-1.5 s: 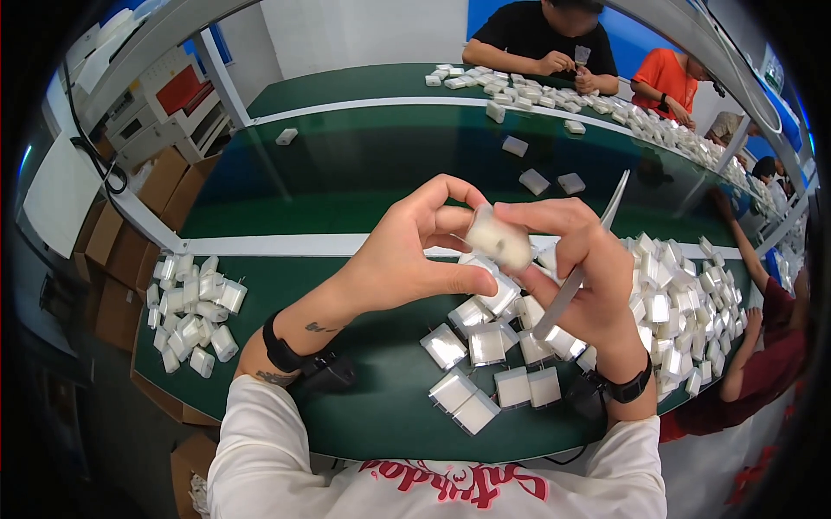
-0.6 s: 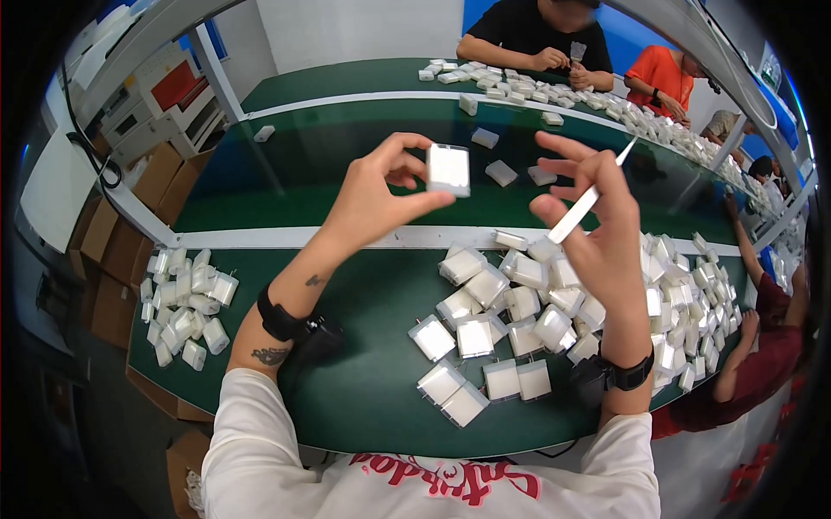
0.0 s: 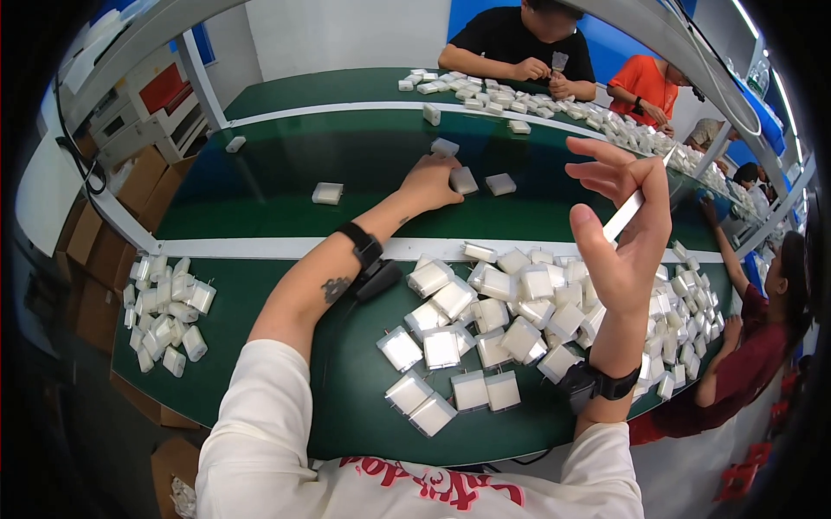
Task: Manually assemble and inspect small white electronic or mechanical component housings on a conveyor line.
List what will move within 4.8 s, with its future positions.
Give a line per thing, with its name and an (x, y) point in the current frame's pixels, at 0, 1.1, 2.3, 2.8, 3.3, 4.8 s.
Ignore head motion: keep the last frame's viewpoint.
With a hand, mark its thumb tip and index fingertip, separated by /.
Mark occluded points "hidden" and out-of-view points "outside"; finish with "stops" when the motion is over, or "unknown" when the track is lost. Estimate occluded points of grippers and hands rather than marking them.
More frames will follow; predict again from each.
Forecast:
metal tweezers: (628, 210) (542, 231) (547, 199) (530, 232) (533, 231) (528, 207)
white charger housing: (464, 180) (442, 222) (459, 178) (444, 225) (456, 244) (420, 202)
white charger housing: (444, 148) (444, 148) hidden hidden hidden (373, 174)
left hand: (461, 204)/(456, 172) (449, 244)/(461, 198) (450, 210)/(452, 155) (441, 258)/(455, 191) (452, 282)/(467, 197) (390, 185)/(377, 148)
right hand: (565, 209)/(622, 192) (469, 260)/(526, 236) (496, 228)/(530, 196) (467, 259)/(510, 240) (485, 241)/(510, 223) (479, 229)/(501, 163)

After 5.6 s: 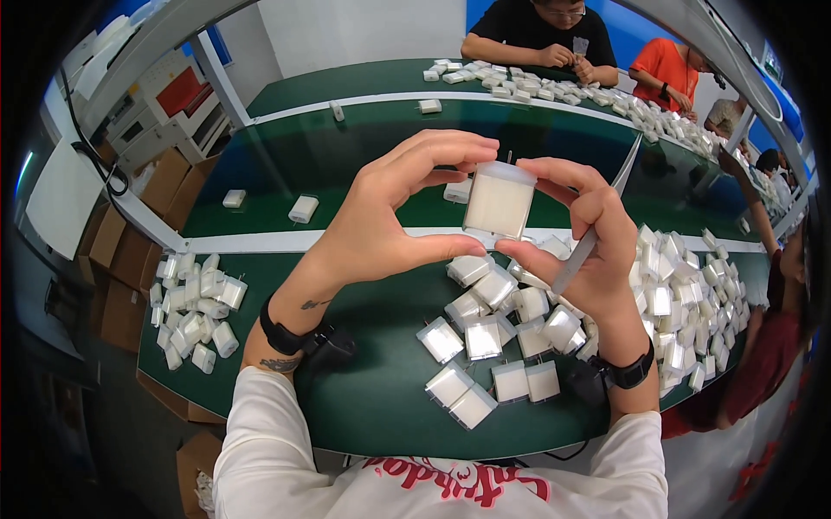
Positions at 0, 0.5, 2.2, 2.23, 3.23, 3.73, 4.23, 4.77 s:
metal tweezers: (595, 224) (573, 223) (582, 244) (582, 245) (558, 206) (554, 211) (614, 187) (707, 194)
white charger housing: (499, 204) (488, 206) (497, 227) (498, 229) (420, 179) stops
white charger housing: (430, 106) (430, 106) (430, 106) (430, 106) (430, 106) (302, 99) (446, 93) hidden
left hand: (478, 251)/(484, 155) (463, 163)/(481, 194) (481, 246)/(494, 185) (482, 247)/(495, 186) (407, 130)/(391, 108) (379, 127)/(364, 116) (457, 136)/(470, 111) (574, 253)/(587, 235)
right hand: (499, 245)/(571, 223) (490, 246)/(551, 220) (484, 269)/(550, 250) (484, 269)/(549, 251) (511, 214)/(550, 212) (515, 223)/(531, 203) (560, 180)/(579, 156) (657, 163)/(690, 190)

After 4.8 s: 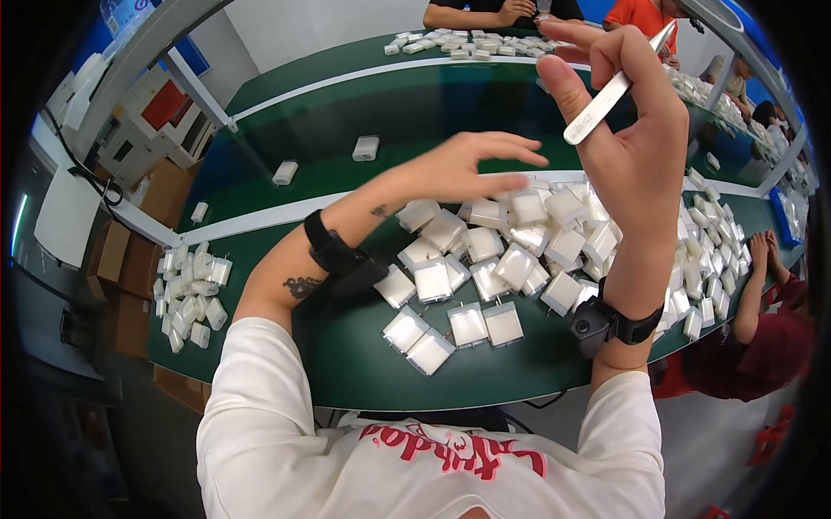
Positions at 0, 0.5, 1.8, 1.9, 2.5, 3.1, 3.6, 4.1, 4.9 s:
metal tweezers: (618, 84) (612, 88) hidden hidden (501, 250) (527, 264) (512, 293) (509, 301) (517, 297)
white charger housing: hidden hidden (418, 259) (399, 270) (164, 269) hidden hidden hidden hidden
left hand: (520, 189)/(536, 171) (484, 173)/(499, 171) (406, 304)/(380, 234) (413, 314)/(386, 241) (175, 275)/(155, 261) (385, 289)/(390, 274) (380, 293)/(386, 283) (378, 297)/(386, 287) (422, 107)/(416, 93)
right hand: (542, 64)/(597, 86) (558, 61)/(610, 84) (443, 277)/(487, 230) (416, 295)/(461, 245) (460, 265)/(492, 259) (513, 288)/(490, 269) (470, 320)/(505, 276) (468, 323)/(502, 286) (457, 321)/(495, 316)

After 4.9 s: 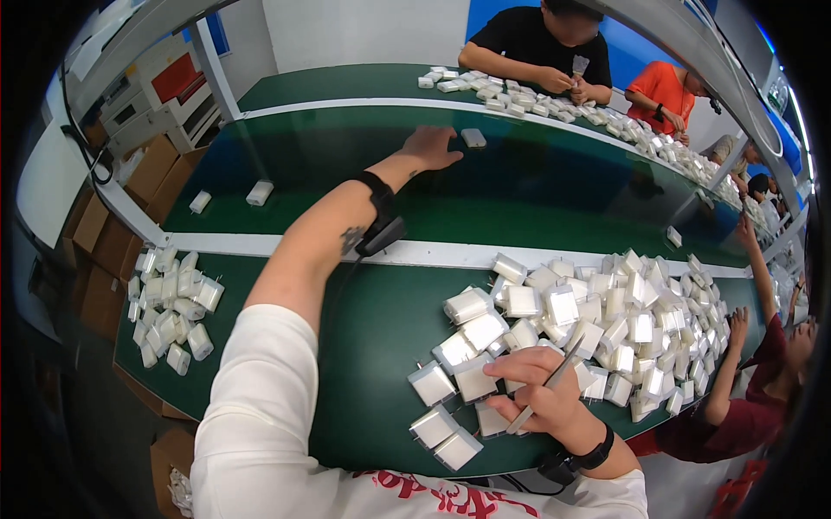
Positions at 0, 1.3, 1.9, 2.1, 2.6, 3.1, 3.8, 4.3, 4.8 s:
metal tweezers: (545, 385) (550, 369) (548, 371) (552, 367) (554, 368) (542, 365) (543, 377) stops
white charger housing: (474, 138) (479, 373) (482, 375) (484, 370) (482, 377) (396, 201) (290, 182) stops
left hand: (458, 155)/(454, 138) (458, 338)/(468, 347) (447, 401)/(474, 342) (449, 398)/(472, 341) (456, 392)/(478, 349) (407, 240)/(401, 195) (412, 268)/(414, 259) stops
right hand: (482, 400)/(522, 401) (474, 403)/(523, 389) (470, 411)/(525, 387) (471, 401)/(526, 382) (472, 407)/(529, 391) (492, 382)/(516, 324) (479, 407)/(512, 388) (534, 410)/(524, 377) (561, 399)/(522, 343)

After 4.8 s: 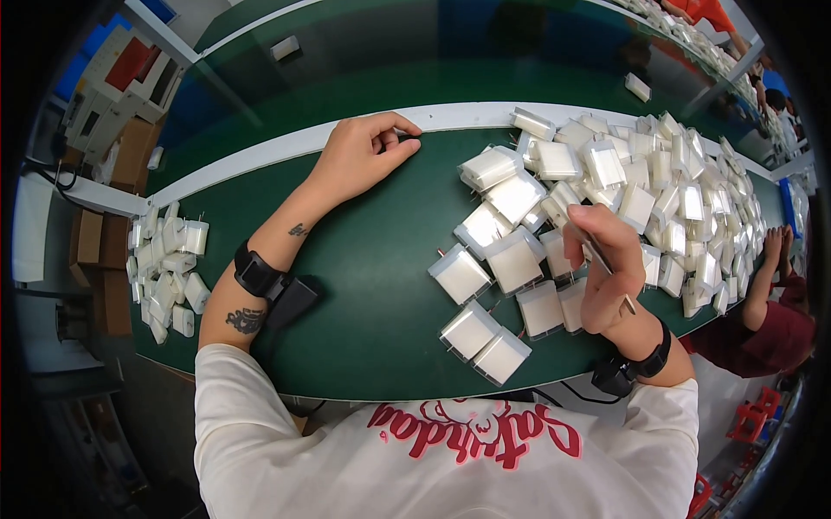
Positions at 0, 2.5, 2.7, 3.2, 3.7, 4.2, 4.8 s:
metal tweezers: (602, 262) (575, 230) (569, 239) (567, 244) (573, 243) (579, 238) (570, 236)
white charger housing: (515, 262) (492, 247) (489, 251) (492, 260) (495, 259) stops
left hand: (411, 147)/(413, 136) (410, 147)/(411, 136) (409, 146)/(412, 136) (410, 145)/(411, 137) (410, 145)/(411, 136) (410, 146)/(412, 136) (467, 102)/(455, 88)
right hand: (627, 288)/(563, 212) (552, 240)/(551, 220) (547, 248)/(545, 230) (547, 257)/(547, 236) (557, 249)/(551, 232) (572, 244)/(561, 226) (551, 246)/(543, 226)

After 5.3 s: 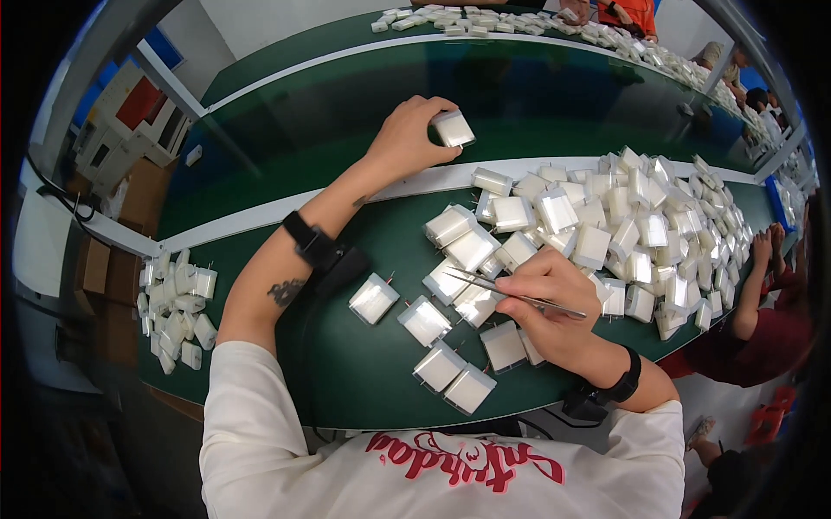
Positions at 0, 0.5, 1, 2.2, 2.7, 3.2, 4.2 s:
metal tweezers: (517, 295) (551, 267) (549, 271) (537, 256) (534, 261) (527, 274) (545, 282)
white charger housing: (453, 128) (415, 237) (462, 300) (374, 150) stops
white charger housing: (374, 298) (374, 298) (374, 298) (374, 298) (386, 298) (452, 336) (453, 319)
left hand: (451, 151)/(447, 112) (423, 264)/(434, 218) (454, 311)/(466, 280) (355, 315)/(401, 257) (367, 317)/(400, 260) (434, 352)/(460, 315) (447, 359)/(467, 288)
right hand: (494, 303)/(500, 287) (497, 315)/(516, 287) (475, 347)/(512, 303) (485, 298)/(506, 277) (487, 299)/(502, 281) (486, 309)/(511, 297) (490, 311)/(527, 313)

